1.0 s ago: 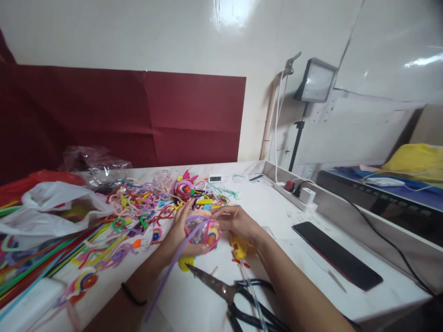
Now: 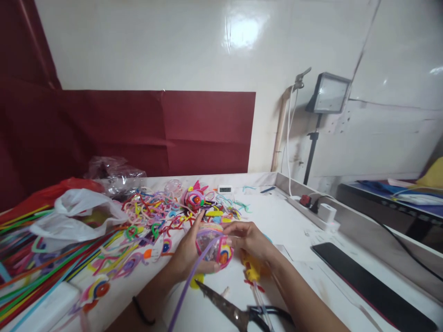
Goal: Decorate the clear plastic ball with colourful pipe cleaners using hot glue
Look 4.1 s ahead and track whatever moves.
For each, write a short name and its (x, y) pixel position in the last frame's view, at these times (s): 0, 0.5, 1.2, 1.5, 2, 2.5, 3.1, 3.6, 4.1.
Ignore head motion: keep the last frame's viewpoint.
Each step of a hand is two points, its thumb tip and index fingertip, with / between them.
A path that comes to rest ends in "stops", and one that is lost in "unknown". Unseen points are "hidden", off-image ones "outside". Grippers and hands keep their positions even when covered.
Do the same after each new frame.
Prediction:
long purple pipe cleaner: (190, 276) (192, 276) (193, 272) (196, 269) (203, 267) (203, 265) (204, 264) (204, 265) (202, 271)
left hand: (217, 267)/(200, 211) (217, 267)/(200, 212) (217, 267)/(200, 212) (217, 267)/(200, 212) (215, 272)/(202, 217) (215, 270)/(198, 216) (215, 267)/(206, 221) (215, 266)/(208, 222) (217, 269)/(211, 230)

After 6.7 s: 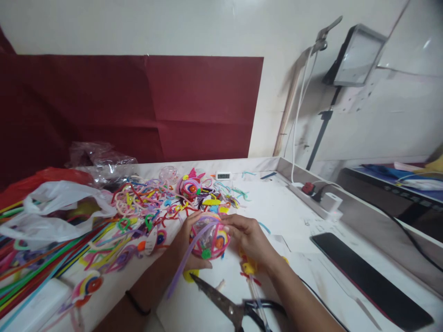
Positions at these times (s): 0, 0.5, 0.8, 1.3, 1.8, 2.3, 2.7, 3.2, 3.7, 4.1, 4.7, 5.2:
long purple pipe cleaner: (187, 254) (183, 232) (182, 228) (180, 228) (181, 233) (182, 231) (182, 233) (181, 235) (181, 235) (180, 235) (192, 260) (197, 264)
left hand: (210, 267)/(200, 215) (210, 259)/(202, 218) (209, 258)/(204, 219) (210, 257)/(204, 217) (210, 260)/(205, 219) (211, 260)/(205, 222) (213, 266)/(207, 220) (204, 235)/(206, 218) (199, 230)/(201, 212) (199, 231)/(210, 214) (200, 239)/(211, 222) (204, 241)/(212, 226)
right hand: (222, 227)/(218, 227) (224, 225)/(218, 226) (225, 225)/(217, 226) (226, 224)/(216, 226) (223, 235)/(216, 226) stops

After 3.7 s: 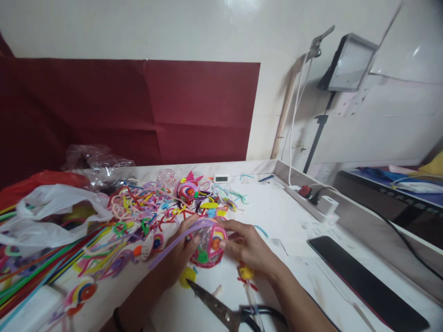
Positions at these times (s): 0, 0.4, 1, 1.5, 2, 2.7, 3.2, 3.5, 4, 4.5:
long purple pipe cleaner: (178, 240) (177, 240) (189, 266) (194, 269) (198, 270) (204, 268) (205, 269) (205, 269) (202, 268) (202, 267)
left hand: (196, 234)/(199, 216) (196, 236)/(207, 219) (197, 243)/(208, 226) (201, 245)/(210, 230) (204, 252)/(212, 240) (203, 256)/(211, 245) (203, 261)/(212, 245) (202, 259)/(212, 248) (201, 255)/(214, 249) (201, 255)/(213, 249)

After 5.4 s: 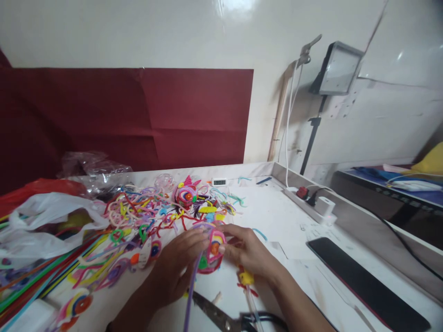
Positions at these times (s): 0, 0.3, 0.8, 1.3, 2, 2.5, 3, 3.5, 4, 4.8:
long purple pipe cleaner: (193, 274) (197, 275) (201, 277) (202, 280) stops
left hand: (193, 262)/(209, 245) (193, 259)/(205, 241) (200, 251)/(205, 240) (201, 243)/(202, 231) (207, 246)/(211, 231) (205, 251)/(210, 236) (204, 255)/(207, 240) stops
right hand: (217, 247)/(211, 231) (217, 248)/(211, 231) (216, 248)/(211, 232) (217, 251)/(209, 236) (217, 254)/(210, 237) (215, 256)/(210, 239) (211, 262)/(207, 241) (215, 240)/(209, 236) (213, 244)/(212, 233) (215, 247)/(215, 235)

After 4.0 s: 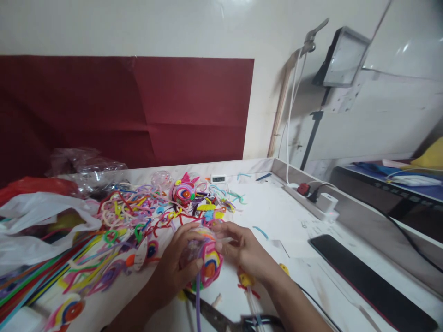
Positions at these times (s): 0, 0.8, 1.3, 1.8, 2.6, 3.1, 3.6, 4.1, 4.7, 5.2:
clear plastic ball decorated with pipe cleaners: (202, 257) (204, 259) (202, 260) (200, 264) stops
long purple pipe cleaner: (198, 283) (200, 285) (194, 286) (187, 294) (189, 293) (189, 295) (190, 299) (191, 301) stops
left hand: (201, 258)/(204, 240) (203, 259)/(207, 242) (200, 263)/(203, 242) (193, 279)/(200, 252) (198, 280)/(204, 255) (198, 284)/(204, 249) (203, 284)/(208, 248) (206, 285)/(209, 246) (206, 281)/(213, 256) (206, 281)/(212, 257)
right hand: (212, 245)/(211, 233) (214, 249)/(214, 235) (225, 232)/(221, 224) (214, 264)/(209, 238) (212, 258)/(209, 236) (211, 253)/(209, 242) (210, 255)/(212, 241) (208, 269)/(209, 242) (207, 253)/(211, 239) (209, 255)/(212, 239)

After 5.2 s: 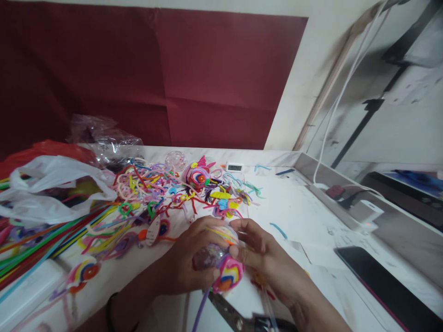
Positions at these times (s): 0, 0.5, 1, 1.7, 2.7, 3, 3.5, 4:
left hand: (222, 272)/(231, 250) (220, 273)/(224, 230) (217, 268)/(226, 237) (219, 262)/(230, 240) (216, 259)/(233, 244) (218, 257)/(236, 242) stops
right hand: (229, 248)/(229, 230) (228, 269)/(227, 232) (225, 264)/(224, 234) (226, 262)/(226, 232) (227, 259)/(224, 231) (229, 259)/(223, 229) (226, 261)/(227, 232) (225, 262)/(226, 229)

